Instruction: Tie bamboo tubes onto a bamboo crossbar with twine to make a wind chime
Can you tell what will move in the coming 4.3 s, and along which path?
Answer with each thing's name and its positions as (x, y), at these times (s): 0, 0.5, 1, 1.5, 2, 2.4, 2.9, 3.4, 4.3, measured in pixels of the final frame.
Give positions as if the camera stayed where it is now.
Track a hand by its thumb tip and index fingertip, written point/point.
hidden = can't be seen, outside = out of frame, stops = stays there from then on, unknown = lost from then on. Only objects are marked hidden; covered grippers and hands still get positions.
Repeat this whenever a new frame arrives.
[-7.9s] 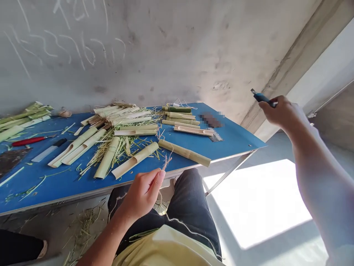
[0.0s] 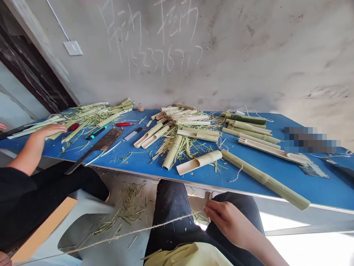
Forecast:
length of jute twine: (111, 238) (162, 200) (197, 209) (232, 199) (236, 200) (245, 193) (227, 177) (205, 195) (195, 197)
right hand: (204, 205)/(214, 220) (171, 212)/(166, 195) (234, 193)/(226, 208) (262, 186)/(258, 190) (231, 158)/(233, 163) (234, 146)/(233, 150) (229, 146)/(226, 153) (211, 166)/(210, 172) (194, 175)/(195, 179)

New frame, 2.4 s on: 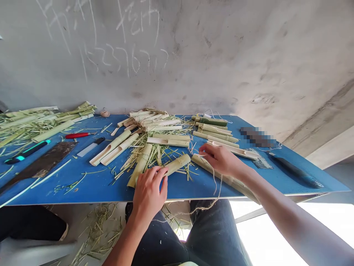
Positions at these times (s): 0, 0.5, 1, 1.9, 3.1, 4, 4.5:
length of jute twine: (213, 201) (191, 196) (171, 219) (159, 226) (166, 231) (160, 225) (165, 215)
left hand: (164, 175)/(168, 169) (166, 190)/(171, 189) (146, 180)/(152, 180) (124, 194)/(134, 193) (126, 192)/(136, 193) (142, 195)/(149, 194) (156, 198)/(163, 194)
right hand: (200, 152)/(200, 155) (188, 161)/(189, 166) (176, 182)/(178, 186) (158, 196)/(161, 199) (157, 202)/(159, 206) (168, 212)/(166, 218) (171, 194)/(172, 203)

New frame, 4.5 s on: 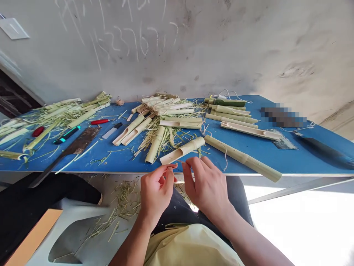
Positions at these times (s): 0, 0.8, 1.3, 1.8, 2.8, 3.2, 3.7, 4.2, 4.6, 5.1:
length of jute twine: (180, 181) (172, 175) (173, 172) (183, 178) (183, 198) (175, 197) (178, 191) (172, 188) (175, 189) (175, 182)
left hand: (171, 167)/(177, 166) (166, 172)/(171, 172) (166, 171)/(169, 172) (168, 174)/(175, 173) (164, 199)/(169, 201) (172, 198)/(176, 199) (176, 192)/(178, 181) (165, 178)/(170, 188) (166, 173)/(171, 186) (170, 170)/(176, 178)
right hand: (184, 164)/(186, 172) (175, 165)/(179, 171) (174, 165)/(177, 172) (187, 163)/(186, 168) (193, 192)/(198, 201) (181, 199)/(180, 206) (179, 190)/(183, 200) (174, 192)/(175, 193) (175, 192)/(177, 191) (177, 186)/(174, 185)

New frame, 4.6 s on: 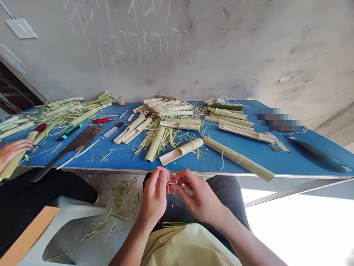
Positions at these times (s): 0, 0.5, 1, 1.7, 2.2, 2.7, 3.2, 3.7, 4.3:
length of jute twine: (174, 184) (173, 178) (175, 181) (183, 183) (185, 184) (184, 186) (188, 186) (184, 189) (188, 187)
left hand: (165, 169)/(169, 182) (169, 166)/(174, 175) (170, 163)/(174, 173) (180, 172)/(185, 174) (187, 182)/(188, 168) (178, 180)/(181, 186) (181, 181)/(185, 189) (181, 187)/(185, 193) (181, 188)/(186, 188)
right hand: (174, 186)/(175, 186) (176, 182)/(173, 181) (176, 185)/(176, 189) (183, 180)/(183, 184) (187, 174)/(189, 190) (191, 177)/(191, 189) (193, 178)/(193, 189) (186, 188)/(191, 199) (194, 189)/(202, 200)

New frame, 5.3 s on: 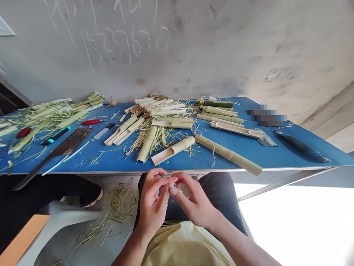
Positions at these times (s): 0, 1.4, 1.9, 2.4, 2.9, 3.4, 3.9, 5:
length of jute twine: (169, 188) (161, 186) (152, 196) (150, 183) (148, 182) (160, 185) (165, 178) (184, 189)
left hand: (171, 183)/(177, 181) (148, 179)/(158, 184) (149, 184)/(157, 180) (145, 184)/(150, 182) (144, 183)/(148, 180) (157, 186)/(161, 183) (126, 157)/(126, 154) (117, 155)/(117, 159)
right hand: (170, 188)/(168, 186) (164, 182)/(168, 196) (158, 184)/(157, 192) (149, 180)/(154, 190) (148, 179)/(152, 189) (156, 182)/(162, 193) (165, 175)/(167, 184) (184, 185)/(185, 194)

